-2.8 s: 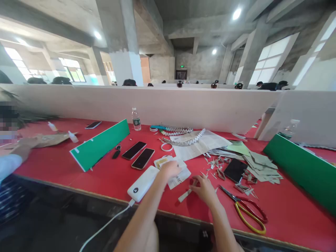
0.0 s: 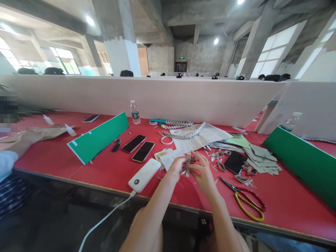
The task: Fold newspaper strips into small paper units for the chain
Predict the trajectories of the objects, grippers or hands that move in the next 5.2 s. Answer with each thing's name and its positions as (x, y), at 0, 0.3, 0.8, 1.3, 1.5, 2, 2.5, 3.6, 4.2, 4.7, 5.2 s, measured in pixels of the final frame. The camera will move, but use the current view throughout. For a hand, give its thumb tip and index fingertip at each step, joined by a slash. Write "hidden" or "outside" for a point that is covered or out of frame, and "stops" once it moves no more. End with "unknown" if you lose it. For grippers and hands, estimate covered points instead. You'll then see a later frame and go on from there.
narrow folded newspaper strip: (188, 164) (188, 162) (191, 160) (192, 160) (191, 159) (194, 158) (191, 156) (197, 159) (202, 163) (198, 162) (199, 161)
left hand: (191, 155)/(194, 157) (192, 155)/(192, 155) (194, 155)/(194, 156) (196, 158)/(195, 158) (193, 155)/(193, 154) (197, 158)/(195, 157) (194, 158)/(191, 150) (199, 159)/(200, 155) (202, 161)/(203, 161) (200, 161)/(202, 164) (199, 160)/(201, 162)
right hand: (190, 167)/(184, 166) (193, 167)/(186, 165) (193, 165)/(189, 164) (193, 165)/(192, 170) (195, 163)/(193, 164) (200, 161)/(199, 160) (196, 161)/(192, 166) (201, 162)/(196, 166) (206, 163)/(203, 164) (204, 163)/(202, 166) (203, 163)/(203, 167)

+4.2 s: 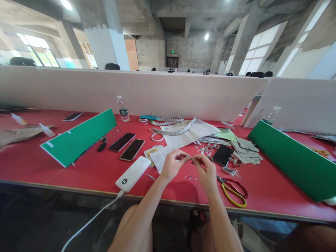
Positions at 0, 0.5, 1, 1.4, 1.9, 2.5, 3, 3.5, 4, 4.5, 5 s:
left hand: (190, 157)/(191, 156) (188, 157)/(190, 160) (187, 156)/(189, 158) (185, 155)/(185, 158) (187, 155)/(189, 156) (186, 156)/(187, 160) (187, 157)/(187, 160) (186, 156)/(186, 160) (193, 161)/(195, 161) (188, 164)/(191, 162) (176, 166)/(177, 157)
right hand: (194, 159)/(192, 160) (192, 159)/(190, 161) (191, 158)/(191, 162) (188, 159)/(186, 162) (190, 158)/(189, 163) (189, 159)/(188, 168) (188, 159)/(186, 166) (188, 159)/(186, 165) (195, 156)/(193, 157) (191, 159)/(190, 160) (196, 161)/(197, 156)

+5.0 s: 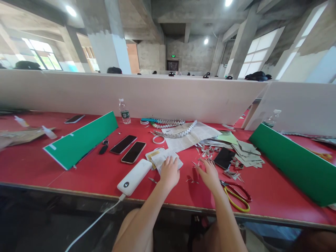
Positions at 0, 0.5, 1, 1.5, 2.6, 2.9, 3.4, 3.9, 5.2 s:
printed newspaper piece: (166, 158) (166, 158) (168, 159) (168, 158) (173, 156) (171, 157) (189, 171) (188, 180) (179, 178)
left hand: (178, 169)/(179, 159) (174, 165)/(169, 154) (172, 164)/(168, 156) (169, 157)/(167, 156) (175, 156)/(176, 158) (172, 159)/(172, 161) (184, 175)/(185, 176) (183, 179)/(181, 181) (182, 192)/(182, 182)
right hand: (198, 164)/(199, 158) (196, 167)/(195, 164) (192, 179)/(189, 177) (193, 171)/(192, 173) (199, 165)/(197, 163) (198, 166)/(196, 165) (193, 176)/(186, 169) (194, 179)/(194, 182) (190, 175)/(190, 174)

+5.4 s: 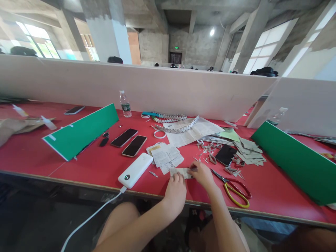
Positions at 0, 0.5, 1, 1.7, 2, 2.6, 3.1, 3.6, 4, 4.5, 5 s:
printed newspaper piece: (181, 173) (184, 173) (183, 175) (184, 176) (182, 175) (182, 175) (182, 174) (182, 174) (188, 177) (190, 170) (189, 167)
left hand: (182, 186)/(183, 176) (187, 195)/(185, 176) (187, 191)/(185, 178) (190, 194)/(189, 178) (189, 193)/(188, 179) (190, 193)/(189, 179) (190, 193)/(188, 179) (190, 193)/(190, 179) (188, 181)/(190, 177) (188, 165)/(186, 164) (187, 161)/(186, 162)
right hand: (190, 171)/(190, 169) (191, 169)/(194, 167) (193, 171)/(195, 171) (194, 176)/(192, 172) (191, 175)/(185, 172) (193, 176)/(188, 173) (192, 175)/(188, 173) (191, 175)/(187, 172) (192, 173)/(189, 173) (198, 166)/(198, 163) (199, 162)/(200, 160)

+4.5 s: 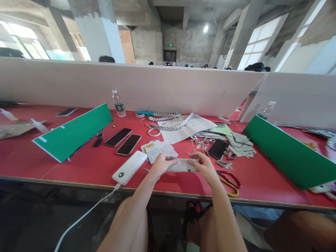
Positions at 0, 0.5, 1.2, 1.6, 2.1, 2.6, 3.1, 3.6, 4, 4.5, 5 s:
printed newspaper piece: (182, 165) (181, 162) (178, 170) (179, 171) (174, 171) stops
left hand: (180, 160)/(179, 160) (178, 157)/(178, 158) (172, 167)/(176, 163) (175, 174)/(179, 176) (186, 204)/(182, 174) (186, 201)/(184, 174) (186, 201)/(184, 174) (186, 202)/(184, 175) (186, 201)/(186, 175) (183, 193)/(183, 177) (175, 200)/(179, 178)
right hand: (189, 161)/(190, 158) (190, 157)/(191, 155) (184, 168)/(184, 166) (185, 168)/(184, 166) (185, 168)/(184, 167) (188, 170)/(187, 167) (188, 177)/(187, 176) (193, 177)/(192, 178) (190, 174)/(191, 173) (189, 176)/(190, 177) (190, 175)/(190, 174)

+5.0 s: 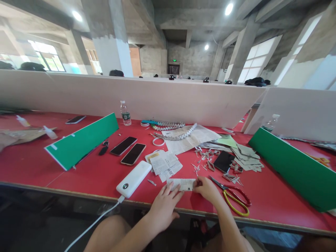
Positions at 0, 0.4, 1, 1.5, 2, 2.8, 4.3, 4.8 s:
printed newspaper piece: (182, 185) (177, 181) (177, 182) (178, 184) (184, 180) (188, 181) (186, 179) (186, 178)
left hand: (181, 216)/(185, 191) (190, 204)/(186, 187) (180, 201)/(182, 191) (184, 208)/(180, 210) (185, 192)/(191, 186) (183, 184)/(185, 185) (182, 181)/(184, 183) (182, 174)/(182, 176)
right hand: (196, 188)/(196, 187) (189, 183)/(186, 181) (189, 182)/(188, 179) (188, 181)/(189, 179) (194, 182)/(192, 181) (198, 186)/(193, 184) (193, 183)/(192, 185) (194, 177)/(193, 179)

